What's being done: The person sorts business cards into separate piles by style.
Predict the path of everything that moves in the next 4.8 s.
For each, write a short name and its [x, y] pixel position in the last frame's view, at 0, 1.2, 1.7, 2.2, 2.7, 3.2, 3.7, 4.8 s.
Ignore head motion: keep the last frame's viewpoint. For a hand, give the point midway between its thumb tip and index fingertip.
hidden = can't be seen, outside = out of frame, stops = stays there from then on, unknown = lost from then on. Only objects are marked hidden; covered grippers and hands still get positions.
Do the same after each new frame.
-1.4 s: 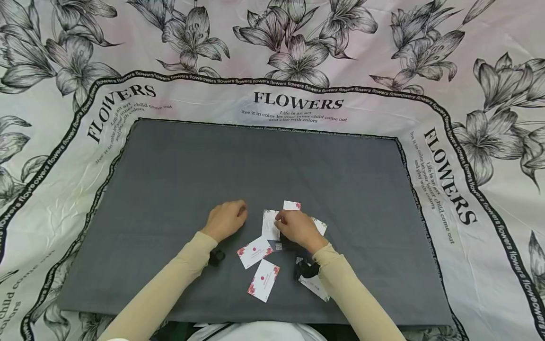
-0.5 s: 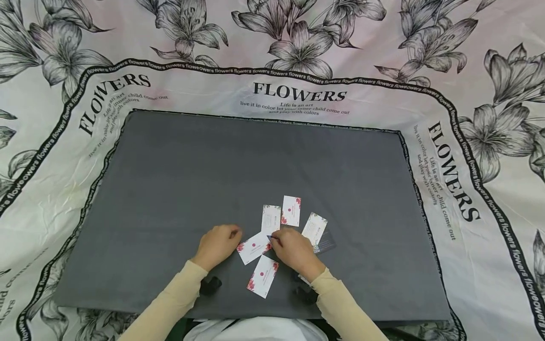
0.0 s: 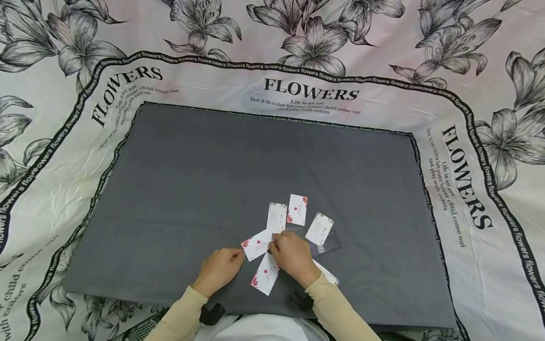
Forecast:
white business card with red flowers: [257, 244] [259, 229] [259, 195] [254, 184] [257, 188] [263, 189] stops
left hand: [243, 259] [248, 228] [247, 191] [245, 183] [247, 183] [251, 184] [253, 187] [268, 215]
right hand: [277, 245] [281, 226] [280, 195] [274, 185] [278, 189] [283, 191] [284, 194] [289, 223]

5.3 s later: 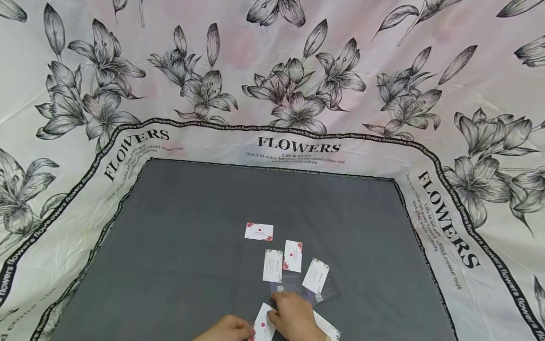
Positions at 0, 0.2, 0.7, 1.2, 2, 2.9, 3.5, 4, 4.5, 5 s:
white business card with red flowers: [264, 324] [264, 324] [263, 324] [266, 325] [265, 315] [263, 239] [257, 229] stops
left hand: [258, 331] outside outside outside [257, 331] [252, 240] [249, 228] [249, 230] stops
right hand: [275, 305] [274, 306] [275, 307] [279, 306] [280, 298] [282, 236] [276, 228] [275, 231] stops

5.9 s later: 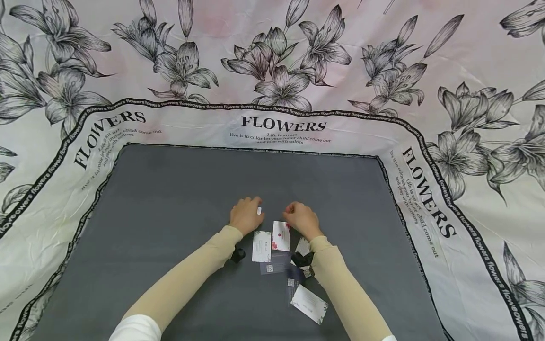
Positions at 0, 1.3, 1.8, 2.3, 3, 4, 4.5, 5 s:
white business card with red flowers: [281, 236] [283, 236] [285, 235] [286, 235] [285, 225] [283, 223] [264, 206] [246, 211]
left hand: [267, 208] [286, 227] [281, 228] [282, 224] [277, 222] [273, 223] [255, 203] [237, 206]
right hand: [288, 213] [297, 239] [302, 231] [298, 227] [302, 224] [299, 222] [283, 206] [265, 210]

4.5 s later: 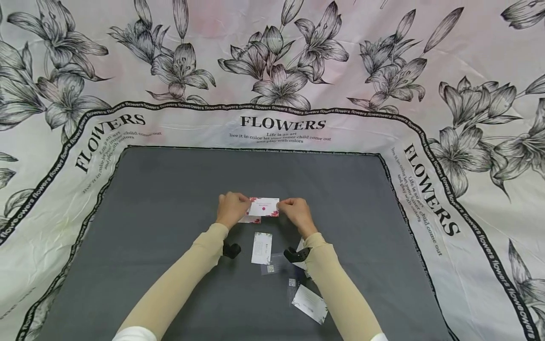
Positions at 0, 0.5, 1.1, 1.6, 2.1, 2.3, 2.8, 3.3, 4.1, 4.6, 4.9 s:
white business card with red flowers: [264, 207] [243, 211] stops
left hand: [254, 203] [236, 206] stops
right hand: [283, 206] [265, 210] [264, 213] [265, 214] [265, 214] [265, 214] [266, 214] [266, 215] [266, 214] [266, 215] [273, 213]

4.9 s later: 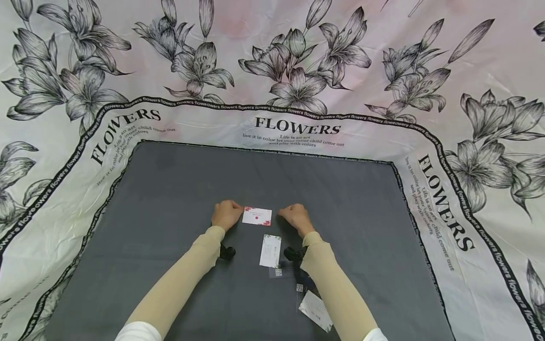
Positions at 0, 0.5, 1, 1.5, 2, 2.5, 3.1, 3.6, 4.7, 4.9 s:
left hand: [247, 208] [271, 225] [275, 237] [274, 240] [274, 245] [271, 245] [266, 244] [261, 246] [266, 241] [266, 241]
right hand: [284, 216] [291, 235] [284, 256] [290, 248] [287, 252] [291, 246] [294, 233] [298, 244] [292, 235] [291, 235]

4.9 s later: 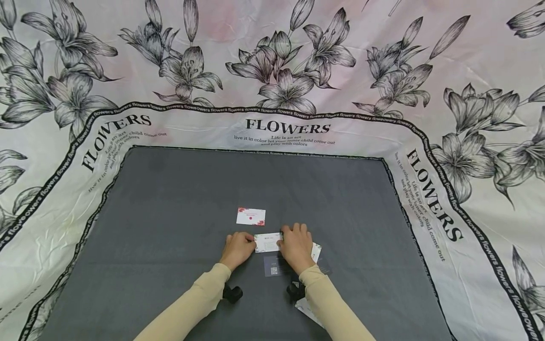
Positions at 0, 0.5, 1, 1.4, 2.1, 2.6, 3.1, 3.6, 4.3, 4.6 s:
white business card with green leaves: [268, 242] [268, 242] [269, 242] [269, 242] [279, 223] [286, 219] stops
left hand: [259, 241] [259, 242] [259, 242] [259, 239] [269, 219] [276, 214] stops
right hand: [285, 235] [284, 235] [285, 236] [286, 234] [296, 216] [302, 213] [302, 214] [302, 214] [304, 212] [307, 211]

